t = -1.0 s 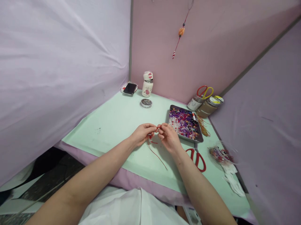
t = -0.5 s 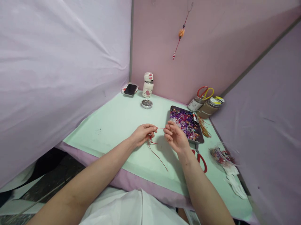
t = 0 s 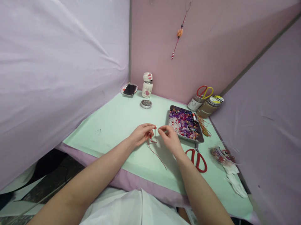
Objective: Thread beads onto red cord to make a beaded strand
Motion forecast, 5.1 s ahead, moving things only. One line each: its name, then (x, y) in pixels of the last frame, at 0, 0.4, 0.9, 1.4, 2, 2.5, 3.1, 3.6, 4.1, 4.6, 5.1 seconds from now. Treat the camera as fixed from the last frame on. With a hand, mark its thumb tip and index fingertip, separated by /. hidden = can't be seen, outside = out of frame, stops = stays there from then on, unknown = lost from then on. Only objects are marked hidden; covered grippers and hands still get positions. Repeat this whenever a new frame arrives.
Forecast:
left hand: (156, 127)/(155, 127) (159, 130)/(158, 131) (160, 131)/(158, 134) (159, 130)/(156, 133) (158, 129)/(156, 131) (160, 132)/(157, 134) (159, 131)/(157, 134) (159, 129)/(156, 132) (157, 128)/(156, 130) (155, 127)/(153, 130) (154, 125)/(153, 127)
right hand: (158, 130)/(159, 131) (160, 129)/(160, 130) (162, 129)/(162, 127) (160, 129)/(161, 129) (159, 130)/(160, 133) (159, 128)/(161, 132) (158, 129)/(160, 131) (158, 127)/(159, 129) (159, 128)/(160, 130) (156, 132)/(151, 131) (156, 132)/(154, 133)

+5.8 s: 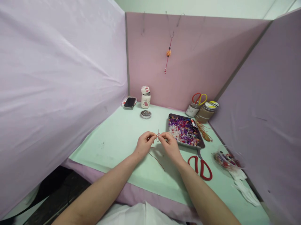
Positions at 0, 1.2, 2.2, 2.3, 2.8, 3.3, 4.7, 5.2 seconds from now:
red cord with beads: (155, 141) (154, 154) (153, 150) (153, 150) (152, 150) (152, 150) (152, 147) (152, 147)
left hand: (156, 136)/(156, 138) (162, 144)/(162, 146) (161, 143)/(159, 144) (160, 142)/(158, 143) (158, 139)/(157, 141) (159, 140)/(156, 142) (155, 139)/(155, 140) (155, 139)/(154, 140)
right hand: (159, 136)/(159, 140) (162, 136)/(164, 136) (162, 133)/(161, 138) (160, 136)/(161, 140) (159, 137)/(162, 141) (158, 137)/(161, 142) (160, 142)/(160, 142) (162, 138)/(162, 133)

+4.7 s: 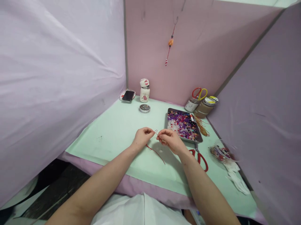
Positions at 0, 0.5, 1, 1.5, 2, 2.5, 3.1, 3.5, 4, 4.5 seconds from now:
right hand: (159, 136)/(159, 136) (161, 132)/(162, 127) (161, 132)/(161, 127) (158, 133)/(157, 133) (156, 139)/(156, 141) (156, 140)/(157, 143) (161, 130)/(160, 133) (160, 131)/(160, 133) (158, 131)/(157, 132) (156, 135)/(155, 131)

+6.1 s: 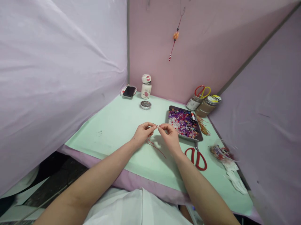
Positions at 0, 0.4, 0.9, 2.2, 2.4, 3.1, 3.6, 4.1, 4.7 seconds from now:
red cord with beads: (151, 137) (151, 139) (152, 143) (149, 154) (151, 147) (151, 141) stops
left hand: (157, 127)/(156, 127) (158, 130)/(157, 131) (161, 134)/(158, 135) (161, 147)/(159, 148) (160, 138)/(158, 138) (158, 129)/(158, 132) (159, 133)/(158, 133) (154, 135)/(158, 134) (153, 129)/(155, 130)
right hand: (160, 128)/(161, 129) (160, 128)/(161, 127) (161, 128)/(158, 130) (157, 132)/(156, 133) (161, 127)/(160, 129) (160, 128)/(161, 132) (160, 128)/(161, 132) (156, 132)/(154, 134) (156, 134)/(158, 133)

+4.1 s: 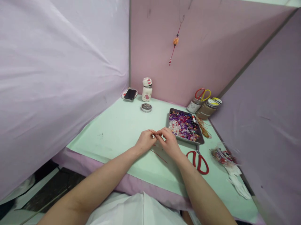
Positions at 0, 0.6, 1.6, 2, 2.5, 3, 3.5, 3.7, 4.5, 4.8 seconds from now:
left hand: (155, 138)/(160, 137) (155, 132)/(156, 133) (157, 135)/(157, 136) (158, 133)/(157, 134) (158, 131)/(157, 132) (155, 128)/(154, 128) (160, 133)/(159, 133) (161, 134)/(161, 134) (158, 130)/(157, 131) (157, 129)/(157, 131)
right hand: (157, 135)/(155, 137) (157, 137)/(159, 136) (161, 132)/(161, 132) (162, 133)/(161, 130) (159, 134)/(159, 136) (158, 138)/(157, 140) (162, 130)/(161, 132) (163, 130)/(163, 132) (161, 134)/(157, 130) (158, 135)/(155, 133)

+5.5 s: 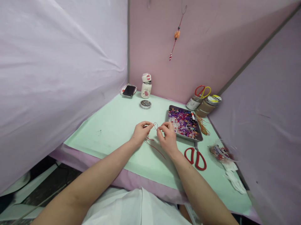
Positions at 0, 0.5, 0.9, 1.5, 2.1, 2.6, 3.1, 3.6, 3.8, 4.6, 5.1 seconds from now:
red cord with beads: (150, 137) (151, 136) (153, 136) (153, 140) (153, 140) (151, 145) (151, 144) (150, 140) (150, 140) (151, 140) (154, 143)
left hand: (155, 124)/(153, 126) (155, 126)/(155, 127) (156, 128)/(157, 129) (158, 131)/(158, 132) (160, 132)/(159, 133) (162, 135)/(161, 139) (161, 135)/(159, 136) (158, 129)/(155, 131) (157, 129)/(154, 130) (157, 132)/(154, 125) (153, 134)/(158, 128)
right hand: (159, 129)/(157, 131) (158, 131)/(158, 134) (159, 128)/(159, 132) (160, 129)/(159, 123) (161, 128)/(162, 129) (160, 130)/(160, 130) (161, 127)/(160, 129) (159, 129)/(160, 132) (159, 129)/(161, 132) (160, 129)/(160, 131) (156, 131)/(159, 137)

